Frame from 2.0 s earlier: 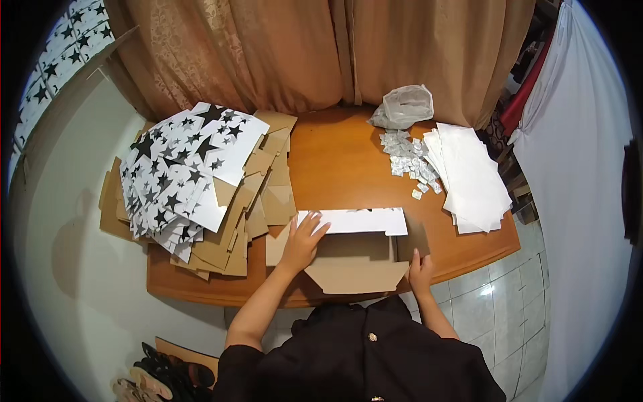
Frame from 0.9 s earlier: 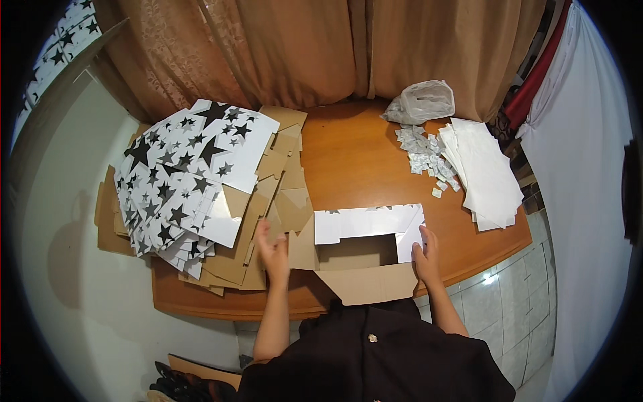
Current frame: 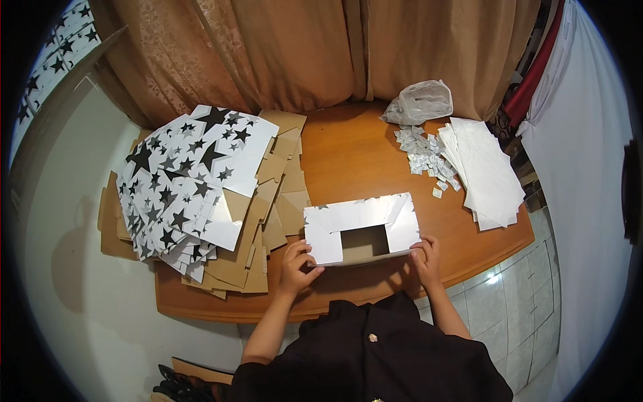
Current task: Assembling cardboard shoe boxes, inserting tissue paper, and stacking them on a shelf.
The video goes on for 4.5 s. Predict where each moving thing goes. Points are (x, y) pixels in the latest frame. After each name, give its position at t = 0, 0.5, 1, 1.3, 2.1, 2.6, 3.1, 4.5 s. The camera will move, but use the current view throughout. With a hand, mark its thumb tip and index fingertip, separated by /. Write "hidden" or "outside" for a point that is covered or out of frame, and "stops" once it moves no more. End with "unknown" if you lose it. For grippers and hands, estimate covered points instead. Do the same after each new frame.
star-patterned cardboard shoe box: (362, 231) (360, 234) (361, 233) (366, 222) (408, 216) (431, 215) (421, 211) (409, 216)
left hand: (321, 269)/(313, 260) (344, 268)/(345, 250) (293, 232)/(298, 230) (303, 242)/(307, 224) (401, 263)/(406, 232) (415, 230)/(420, 221) (319, 193)/(304, 176) (354, 279)/(350, 273)
right hand: (411, 254)/(415, 244) (392, 254)/(394, 241) (423, 224)/(411, 227) (418, 231)/(413, 231) (455, 241)/(438, 235) (425, 244)/(431, 229) (432, 244)/(434, 226) (430, 269)/(432, 263)

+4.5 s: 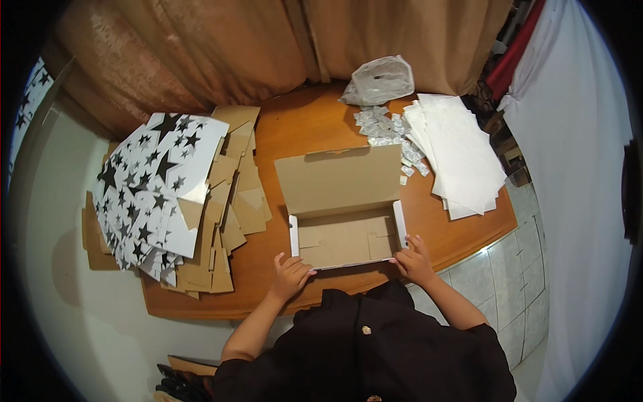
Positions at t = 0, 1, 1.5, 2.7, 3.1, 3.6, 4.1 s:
star-patterned cardboard shoe box: (345, 223) (356, 220) (356, 220) (356, 220) (356, 220) (342, 207) (343, 208)
white tissue paper sheet: (463, 151) (464, 150) (383, 207) (350, 211) (344, 213) (350, 239) (345, 227)
left hand: (313, 275)/(309, 269) (293, 238)/(294, 232) (342, 220)/(330, 208) (308, 218)/(285, 201) (312, 219)/(310, 212) (342, 231)/(349, 223) (362, 248)/(371, 233)
right hand: (393, 262)/(396, 256) (465, 172)/(464, 169) (361, 267)/(354, 255) (380, 213)/(376, 204) (380, 213)/(379, 208) (384, 212)/(396, 196) (406, 193)/(407, 186)

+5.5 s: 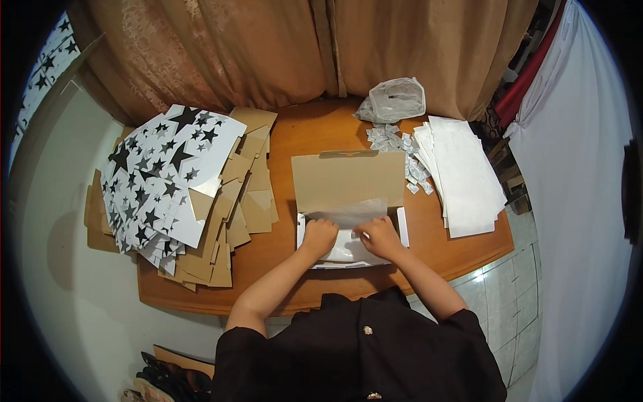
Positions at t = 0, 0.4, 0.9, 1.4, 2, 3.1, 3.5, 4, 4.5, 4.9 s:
star-patterned cardboard shoe box: (352, 215) (352, 215) (352, 215) (352, 215) (352, 215) (352, 215) (352, 215) (351, 225) stops
white tissue paper sheet: (349, 235) (349, 238) (354, 242) (361, 239) (360, 238) (353, 244) (355, 236) (355, 236) hidden hidden
left hand: (330, 235)/(330, 233) (336, 224)/(339, 217) (351, 224)/(350, 222) (345, 254)/(350, 238) (338, 263)/(333, 261) (334, 267)/(341, 258) (310, 224)/(303, 205) (291, 199)/(288, 180) (345, 265)/(344, 257) (337, 269)/(336, 265)
right hand: (363, 237)/(356, 232) (368, 242)/(363, 238) (377, 233)/(376, 219) (392, 232)/(387, 229) (393, 235)/(388, 228) (370, 261)/(361, 253) (395, 221)/(400, 202) (422, 194)/(413, 185) (385, 248)/(405, 221) (377, 260)/(383, 245)

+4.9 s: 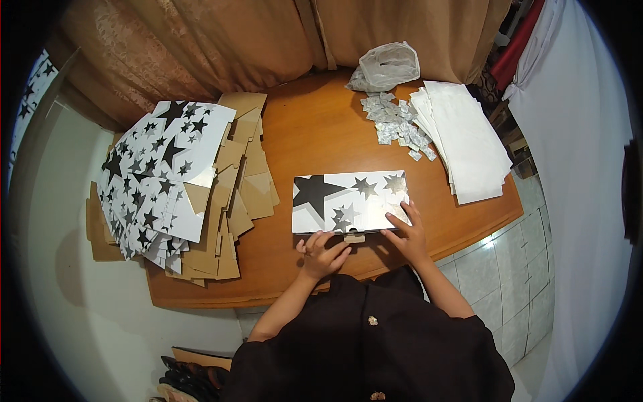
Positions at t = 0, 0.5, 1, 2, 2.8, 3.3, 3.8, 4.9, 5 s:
star-patterned cardboard shoe box: (351, 204) (351, 204) (351, 206) (353, 205) (359, 196) (358, 195) (351, 201) (272, 182) (221, 173)
left hand: (344, 247)/(343, 243) (325, 238)/(327, 228) (327, 241)/(326, 231) (331, 240)/(332, 234) (352, 229)/(345, 228) (353, 229)/(349, 222) (336, 232)/(342, 227) (309, 237)/(264, 208) (294, 249)/(230, 212)
right hand: (385, 234)/(388, 217) (384, 235)/(388, 220) (383, 238)/(387, 223) (374, 240)/(369, 235) (369, 235)/(368, 228) (370, 226)/(371, 220) (383, 177)/(388, 161) (336, 201)/(343, 166) (320, 193)/(323, 157)

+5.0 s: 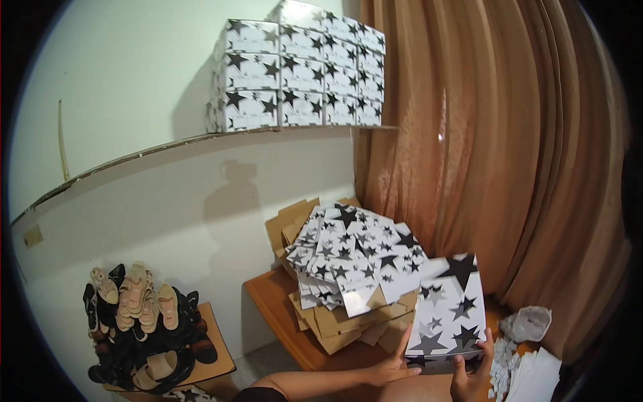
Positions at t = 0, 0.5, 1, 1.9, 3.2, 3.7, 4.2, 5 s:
star-patterned cardboard shoe box: (447, 312) (349, 100) (235, 1) (240, 5) (228, 50) hidden hidden hidden
star-patterned cardboard shoe box: (370, 253) (370, 253) (370, 253) (370, 253) (370, 253) (370, 253) (373, 261) (410, 320)
left hand: (420, 370)/(413, 327) (327, 194)/(292, 116) (220, 135)/(217, 103) (253, 129)/(246, 106) (269, 250)/(271, 231) (327, 325)/(332, 310) (357, 302)/(370, 297) (367, 317)/(370, 311)
right hand: (459, 357)/(477, 343) (363, 187)/(393, 166) (268, 24)/outside (270, 3)/outside (297, 206)/(300, 193) (371, 344)/(380, 332) (383, 351)/(392, 342) (421, 375)/(458, 378)

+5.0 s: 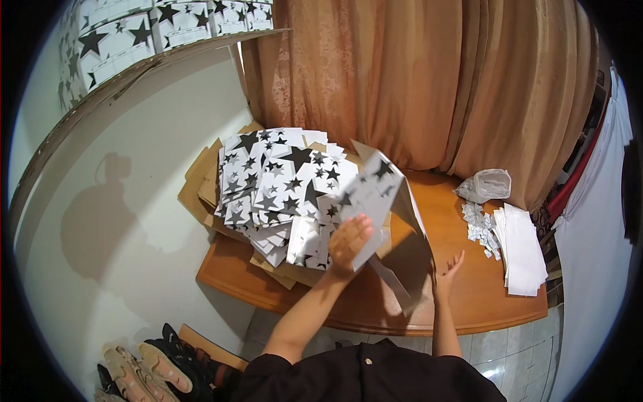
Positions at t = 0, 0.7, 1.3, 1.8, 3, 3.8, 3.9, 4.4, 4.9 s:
star-patterned cardboard shoe box: (387, 221) (451, 269) (461, 264) (462, 266) (447, 271) (433, 270) (433, 274) (434, 285) (438, 278)
left hand: (371, 240)/(372, 232) (373, 242)/(377, 247) (399, 253)/(400, 255) (415, 250)/(408, 255) (399, 239)/(409, 246) (386, 215)/(393, 225) (390, 219)/(396, 229) (390, 246)/(396, 253) (381, 270)/(379, 265)
right hand: (430, 265)/(461, 253) (497, 277)/(493, 275) (499, 268)/(496, 270) (496, 256)/(496, 247) (482, 271)/(471, 269) (477, 242)/(469, 248) (477, 244)/(468, 249) (468, 271)/(466, 276) (487, 301)/(486, 286)

